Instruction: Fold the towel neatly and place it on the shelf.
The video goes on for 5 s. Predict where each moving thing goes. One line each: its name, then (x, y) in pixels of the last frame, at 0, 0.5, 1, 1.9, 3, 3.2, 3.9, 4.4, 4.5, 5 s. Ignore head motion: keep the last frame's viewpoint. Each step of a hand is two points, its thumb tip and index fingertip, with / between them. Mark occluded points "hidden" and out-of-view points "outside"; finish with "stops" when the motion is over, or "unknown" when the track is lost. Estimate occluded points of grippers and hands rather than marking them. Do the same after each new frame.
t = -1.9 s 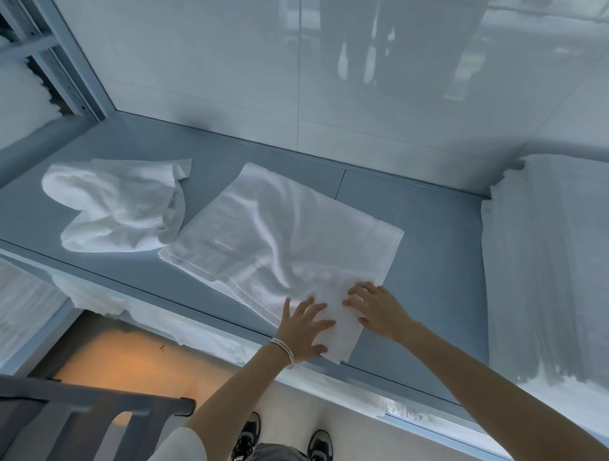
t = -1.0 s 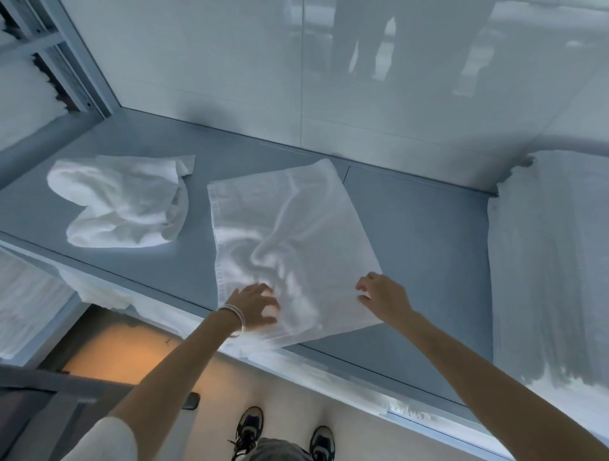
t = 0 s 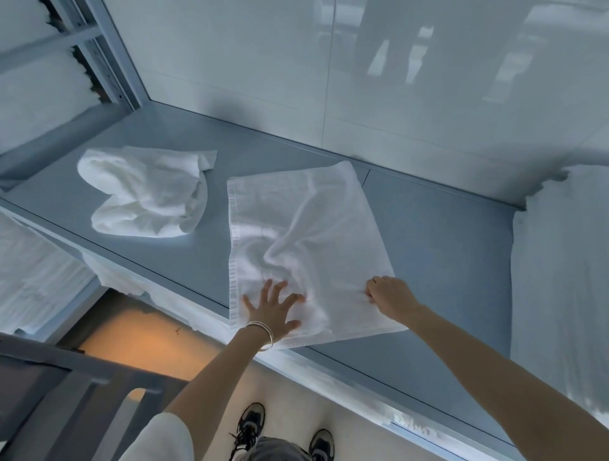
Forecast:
white towel: (307, 254) (320, 261) (346, 279) (376, 271) (367, 269) (365, 271) (367, 273) (360, 282) stops
left hand: (299, 321)/(302, 299) (303, 307)/(306, 287) (375, 365)/(377, 337) (271, 311)/(288, 293) (263, 265)/(276, 268) (261, 272)/(270, 266) (303, 292)/(299, 265) (278, 298)/(274, 259) (286, 290)/(281, 256) (320, 276)/(314, 267)
right hand: (374, 292)/(372, 286) (373, 312)/(373, 288) (366, 289)/(364, 276) (358, 327)/(362, 293) (335, 299)/(341, 279) (348, 307)/(353, 290) (359, 281)/(372, 269) (420, 308)/(440, 296) (413, 308)/(428, 296) (419, 298)/(428, 280)

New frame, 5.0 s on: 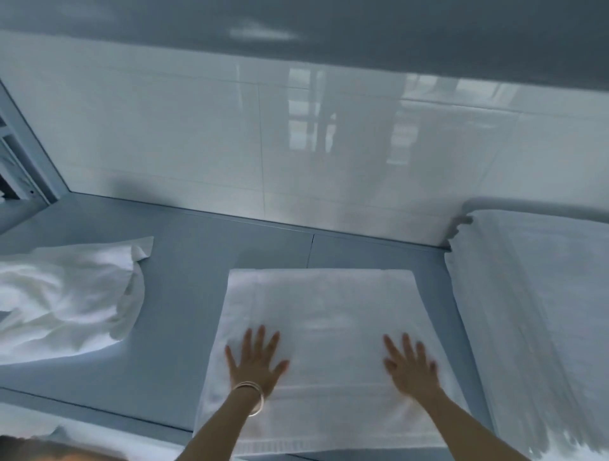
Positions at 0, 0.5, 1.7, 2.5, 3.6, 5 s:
white towel: (326, 352) (306, 349) (339, 362) (315, 438) (332, 364) (320, 364)
left hand: (285, 358)/(277, 347) (275, 404)/(259, 364) outside/(305, 435) outside (269, 360)/(266, 333) (238, 339)/(228, 343)
right hand: (389, 358)/(392, 335) (375, 368)/(353, 344) outside/(356, 456) outside (380, 392)/(377, 356) (354, 399)/(346, 378)

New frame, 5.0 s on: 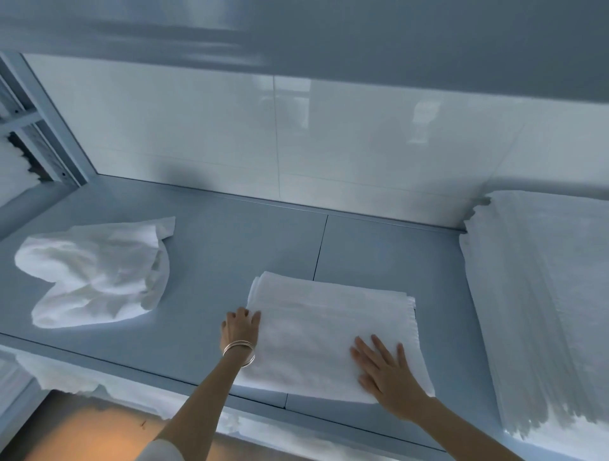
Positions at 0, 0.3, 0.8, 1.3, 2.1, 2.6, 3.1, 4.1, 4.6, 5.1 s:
white towel: (331, 336) (331, 336) (328, 338) (324, 327) (332, 326) (297, 329) (311, 327) (379, 291) (384, 266) (384, 266)
left hand: (255, 312)/(246, 315) (247, 308)/(243, 314) (264, 332)/(271, 317) (283, 373)/(285, 354) (253, 387)/(266, 375) (288, 357)/(275, 337) (280, 349)/(273, 320) (335, 322)/(339, 296) (207, 328)/(213, 300) (129, 299)/(139, 292)
right hand: (362, 368)/(356, 350) (350, 358)/(348, 350) (355, 362)/(350, 339) (311, 388)/(317, 356) (337, 380)/(330, 365) (313, 353)/(315, 338) (335, 360)/(348, 366) (375, 316)/(386, 292) (298, 322)/(296, 299) (207, 308)/(205, 286)

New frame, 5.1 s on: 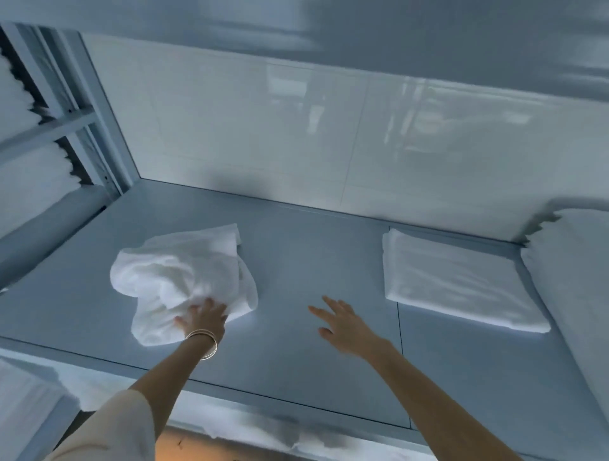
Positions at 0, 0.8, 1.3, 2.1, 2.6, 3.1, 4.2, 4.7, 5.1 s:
white towel: (186, 283) (270, 316) (260, 309) (220, 286) (233, 289) (266, 273) (277, 310) (254, 271) (252, 282)
left hand: (223, 317)/(227, 308) (208, 354)/(227, 333) (263, 374)/(261, 317) (113, 272)/(81, 255) (202, 345)/(214, 332) (260, 338)/(278, 338) (223, 329)/(224, 329) (229, 217)/(228, 191) (233, 312)/(246, 291)
right hand: (320, 327)/(310, 304) (325, 371)/(314, 332) (323, 298)/(314, 288) (236, 261)/(230, 225) (280, 355)/(261, 321) (306, 335)/(306, 314) (327, 354)/(336, 318) (346, 246)/(355, 232) (309, 345)/(313, 311)

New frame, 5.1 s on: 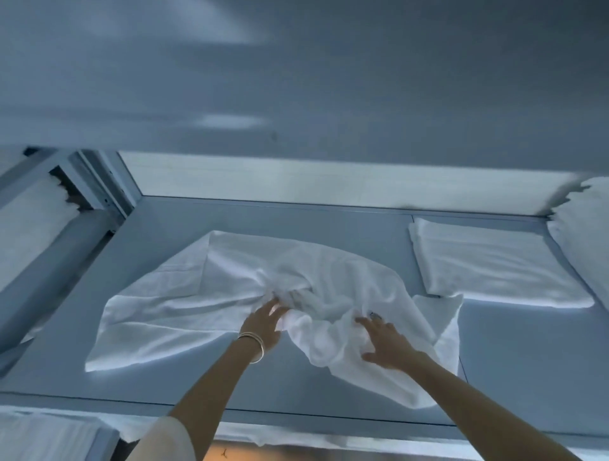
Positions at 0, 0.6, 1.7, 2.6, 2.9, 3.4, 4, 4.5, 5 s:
white towel: (295, 299) (283, 331) (259, 325) (275, 310) (270, 313) (284, 318) (312, 323) (320, 321) (315, 315)
left hand: (278, 331)/(285, 306) (220, 362)/(227, 350) (275, 401)/(273, 353) (321, 359)/(315, 326) (279, 356)/(266, 322) (318, 385)/(311, 345) (301, 388)/(303, 363) (210, 374)/(216, 340) (198, 403)/(201, 373)
right hand: (363, 355)/(359, 319) (328, 362)/(328, 364) (332, 357)/(329, 313) (419, 359)/(421, 337) (434, 354)/(431, 351) (377, 380)/(367, 345) (341, 363)/(321, 345) (265, 375)/(255, 348) (261, 350)/(248, 337)

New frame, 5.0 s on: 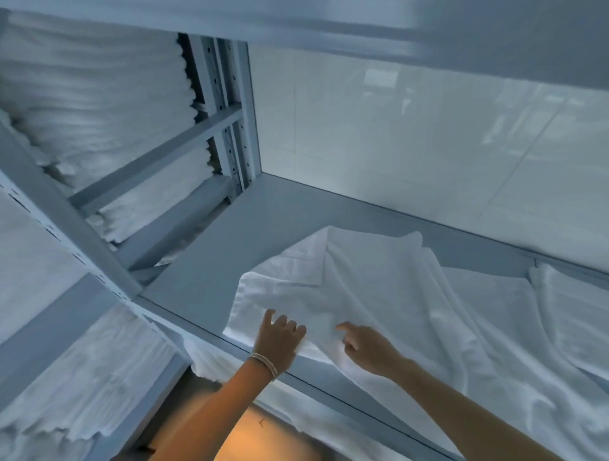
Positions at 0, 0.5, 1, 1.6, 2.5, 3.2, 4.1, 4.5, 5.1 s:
white towel: (414, 328) (409, 335) (407, 339) (387, 321) (412, 351) (355, 324) (383, 322) (379, 310) (389, 311)
left hand: (286, 367)/(293, 342) (299, 327)/(302, 306) (266, 297)/(264, 278) (222, 347)/(196, 339) (438, 304)/(450, 269) (278, 292)/(291, 275) (377, 360)/(420, 315) (350, 286)/(356, 276) (372, 227)/(374, 226)
right hand: (350, 342)/(338, 326) (341, 378)/(329, 355) (337, 402)/(321, 354) (299, 354)/(293, 326) (425, 305)/(419, 305) (377, 357)/(364, 339) (372, 420)/(395, 377) (387, 366)/(390, 337) (357, 373)/(356, 350)

